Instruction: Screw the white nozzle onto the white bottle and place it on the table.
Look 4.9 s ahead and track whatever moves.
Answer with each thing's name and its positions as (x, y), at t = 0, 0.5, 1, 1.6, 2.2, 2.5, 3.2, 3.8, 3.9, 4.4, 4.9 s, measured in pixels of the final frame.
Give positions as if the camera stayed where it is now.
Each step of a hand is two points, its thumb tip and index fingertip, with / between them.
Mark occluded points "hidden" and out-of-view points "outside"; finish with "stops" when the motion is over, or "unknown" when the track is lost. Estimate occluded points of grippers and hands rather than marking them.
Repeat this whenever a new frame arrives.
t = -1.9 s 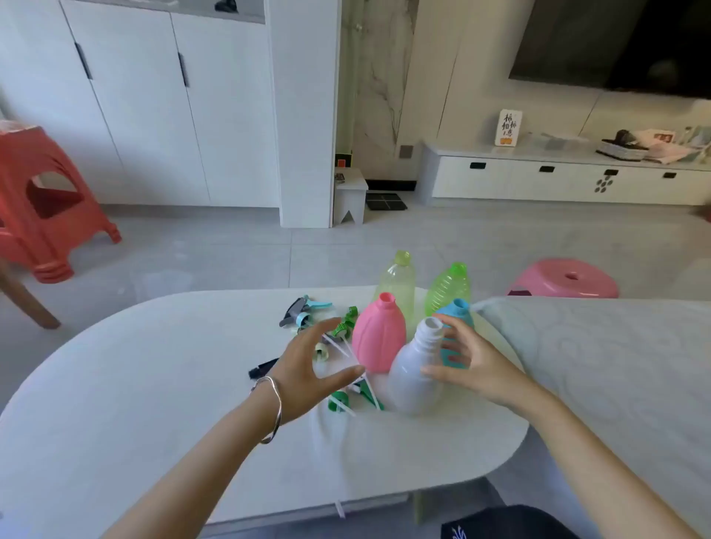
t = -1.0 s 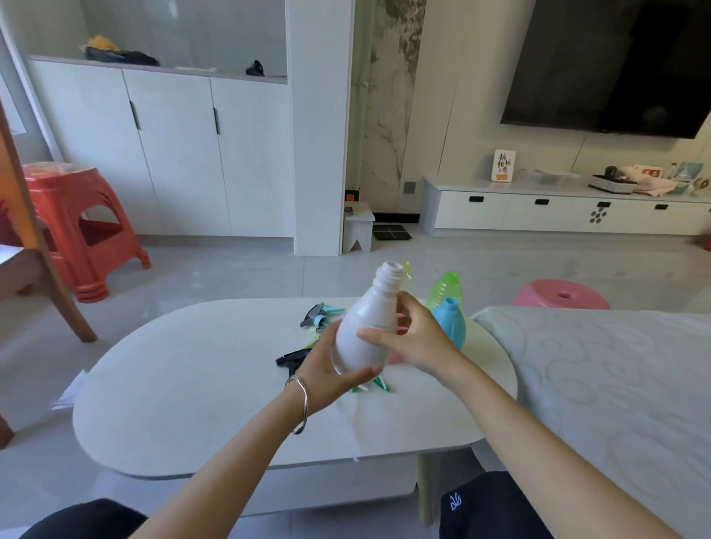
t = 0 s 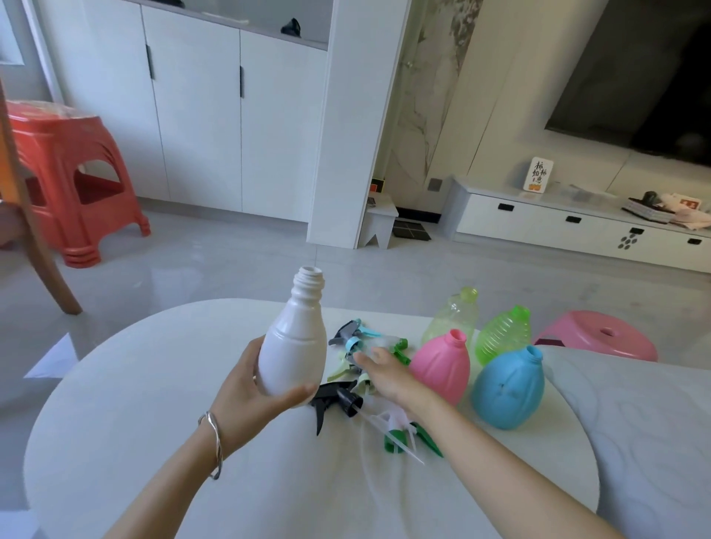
white plastic bottle: (293, 345) (303, 344) (299, 341) (287, 353) (277, 371) (292, 362) (290, 369) (286, 350) (288, 350) (299, 363) (295, 350)
white spray nozzle with green collar: (396, 349) (373, 348) (374, 322) (403, 211) (452, 170) (382, 214) (363, 251) (387, 270) (387, 273) (389, 273) (390, 267)
left hand: (313, 389)/(288, 339) (319, 384)/(292, 341) (318, 383)/(287, 341) (308, 401)/(276, 345) (296, 421)/(262, 359) (312, 416)/(280, 349) (297, 406)/(285, 336) (242, 324)/(270, 316) (248, 333)/(265, 315) (277, 360)/(291, 346) (277, 355)/(283, 337)
right hand: (357, 348)/(367, 347) (361, 352)/(383, 342) (368, 332)/(387, 328) (394, 231)/(409, 209) (432, 188)/(458, 178) (364, 239)/(389, 221) (348, 282)/(350, 259) (369, 289)/(381, 273) (368, 290)/(382, 277) (368, 291)/(388, 286) (367, 280)/(391, 280)

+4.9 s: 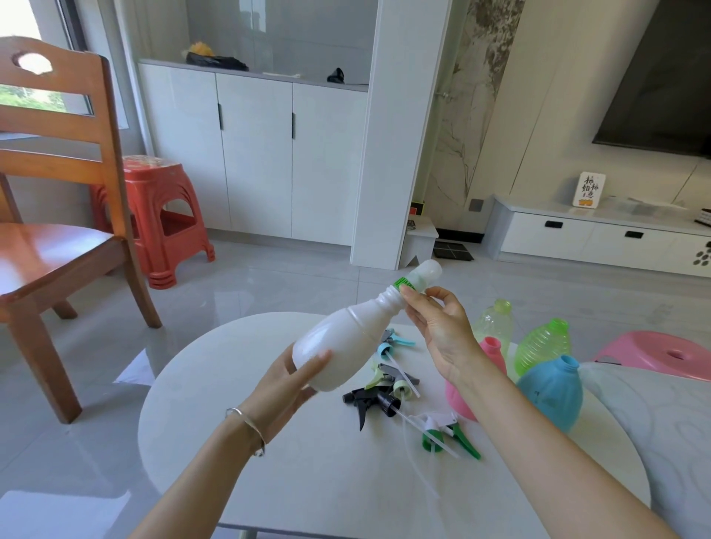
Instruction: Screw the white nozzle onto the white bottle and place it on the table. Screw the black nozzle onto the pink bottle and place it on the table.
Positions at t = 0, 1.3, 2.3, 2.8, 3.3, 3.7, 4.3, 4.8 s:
white plastic bottle: (343, 342) (333, 338) (248, 309) (223, 329) stops
white spray nozzle with green collar: (421, 277) (387, 245) (248, 234) (214, 263) stops
left hand: (329, 346)/(332, 337) (316, 352)/(335, 345) (259, 327)/(241, 294) (239, 340)/(211, 319) (231, 348)/(203, 322) (280, 362)/(274, 341) (414, 381)/(407, 345) (430, 376)/(418, 344)
right hand: (402, 289)/(423, 289) (378, 256)/(358, 263) (232, 256)/(232, 253) (217, 318)/(223, 300) (236, 322)/(246, 298) (320, 332)/(321, 313) (474, 352)/(497, 320) (463, 379)/(487, 344)

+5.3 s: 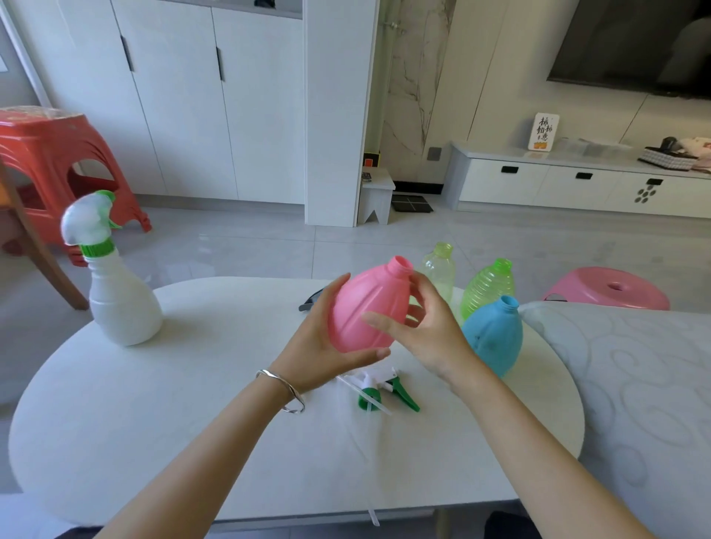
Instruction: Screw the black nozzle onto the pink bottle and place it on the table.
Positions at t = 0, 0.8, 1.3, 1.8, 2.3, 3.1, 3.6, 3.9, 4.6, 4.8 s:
pink bottle: (370, 309) (221, 334) (206, 330) (244, 327) (275, 327) (296, 331) (293, 321) (299, 308) (309, 303) (308, 317)
black spray nozzle: (314, 366) (308, 362) (300, 321) (341, 293) (414, 239) (358, 254) (362, 257) (374, 253) (382, 250) (373, 252)
left hand: (386, 355)/(352, 274) (230, 367)/(206, 302) (213, 362)/(187, 297) (253, 357)/(224, 293) (287, 358)/(259, 298) (299, 356)/(288, 288) (241, 288)/(278, 308) (267, 307)/(283, 301) (298, 339)/(289, 292) (261, 291)/(297, 312)
right hand: (363, 316)/(391, 263) (311, 365)/(324, 361) (294, 337)/(311, 326) (344, 293)/(334, 294) (400, 246)/(397, 232) (330, 282)/(329, 270) (338, 280)/(337, 274) (351, 273)/(350, 268) (358, 264)/(354, 264) (350, 268)/(348, 268)

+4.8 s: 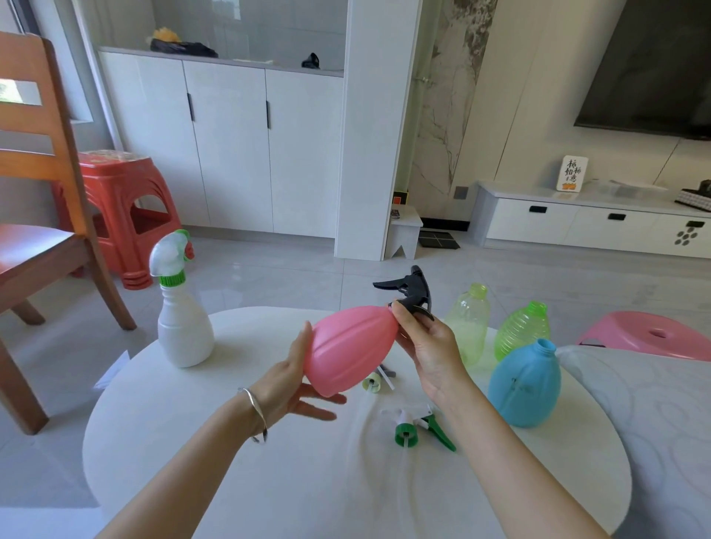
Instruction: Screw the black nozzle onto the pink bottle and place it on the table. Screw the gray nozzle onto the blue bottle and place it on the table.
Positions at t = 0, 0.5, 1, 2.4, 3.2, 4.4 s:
pink bottle: (349, 349) (343, 336) (333, 338) (237, 336) stops
black spray nozzle: (410, 290) (412, 282) (400, 281) (236, 277) stops
left hand: (315, 324)/(341, 344) (315, 322)/(322, 316) (296, 324)/(316, 322) (194, 340)/(165, 315) (193, 338)/(156, 313) (420, 377)/(395, 325)
right hand: (394, 306)/(390, 305) (394, 301)/(391, 298) (374, 294)/(363, 296) (219, 341)/(249, 302) (216, 340)/(253, 299) (515, 342)/(574, 314)

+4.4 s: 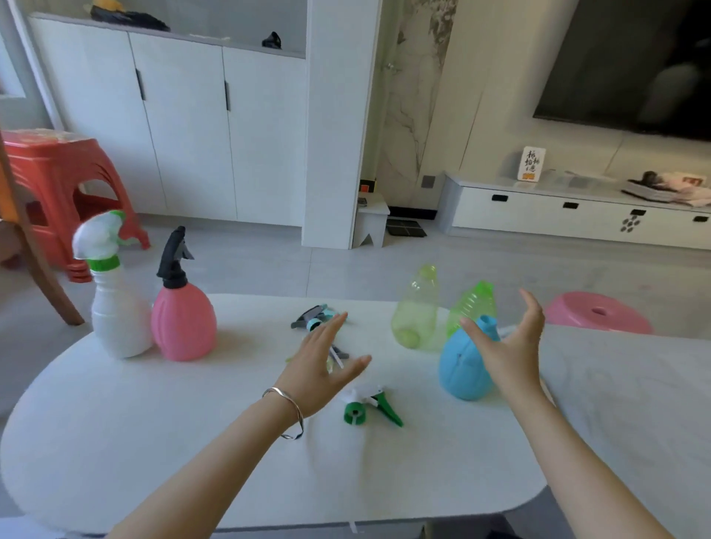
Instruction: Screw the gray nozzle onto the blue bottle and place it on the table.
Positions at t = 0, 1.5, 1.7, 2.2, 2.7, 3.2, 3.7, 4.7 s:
blue bottle: (468, 360) (256, 332) (262, 333) (266, 339) (275, 352) (300, 353) (306, 327) (312, 321)
gray spray nozzle with blue trigger: (315, 319) (315, 318) (313, 314) (348, 276) (407, 261) (339, 283) (362, 270) (372, 277)
left hand: (367, 356)/(346, 306) (269, 352)/(242, 302) (272, 352)/(245, 303) (270, 366)/(252, 306) (275, 389)/(259, 320) (296, 389)/(286, 320) (270, 302)/(294, 314) (288, 315)/(291, 309)
right hand: (461, 319)/(516, 291) (312, 316)/(326, 332) (304, 322)/(326, 328) (347, 284)/(341, 288) (392, 266)/(389, 261) (325, 295)/(323, 287) (349, 285)/(340, 271) (352, 287)/(348, 282)

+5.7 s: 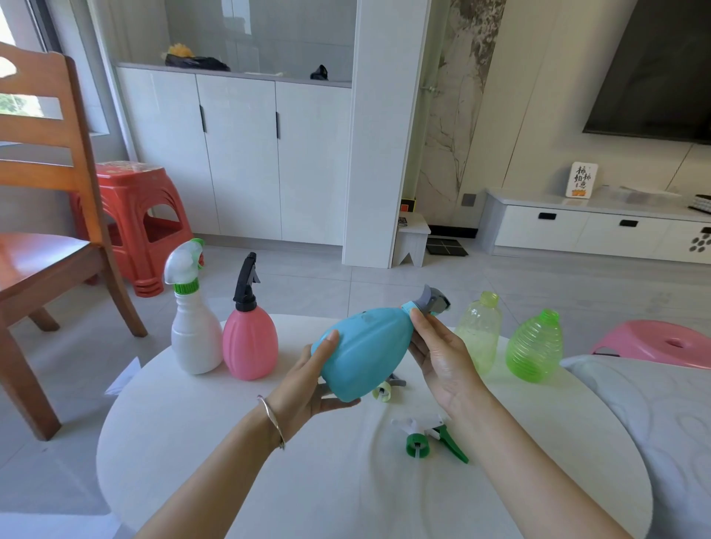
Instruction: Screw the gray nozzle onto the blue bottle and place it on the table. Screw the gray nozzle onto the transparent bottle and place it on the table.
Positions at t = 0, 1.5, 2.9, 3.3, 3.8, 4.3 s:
blue bottle: (364, 351) (142, 400) (155, 389) stops
gray spray nozzle with blue trigger: (429, 302) (139, 317) (145, 317) stops
left hand: (340, 330)/(347, 337) (160, 425)/(142, 367) (158, 392)/(140, 362) (325, 391)/(314, 356) (401, 359)/(383, 335) (426, 359)/(403, 330)
right hand: (411, 312)/(405, 307) (123, 395)/(146, 355) (230, 372)/(240, 344) (399, 360)/(403, 340) (466, 344)/(506, 322) (455, 332)/(480, 321)

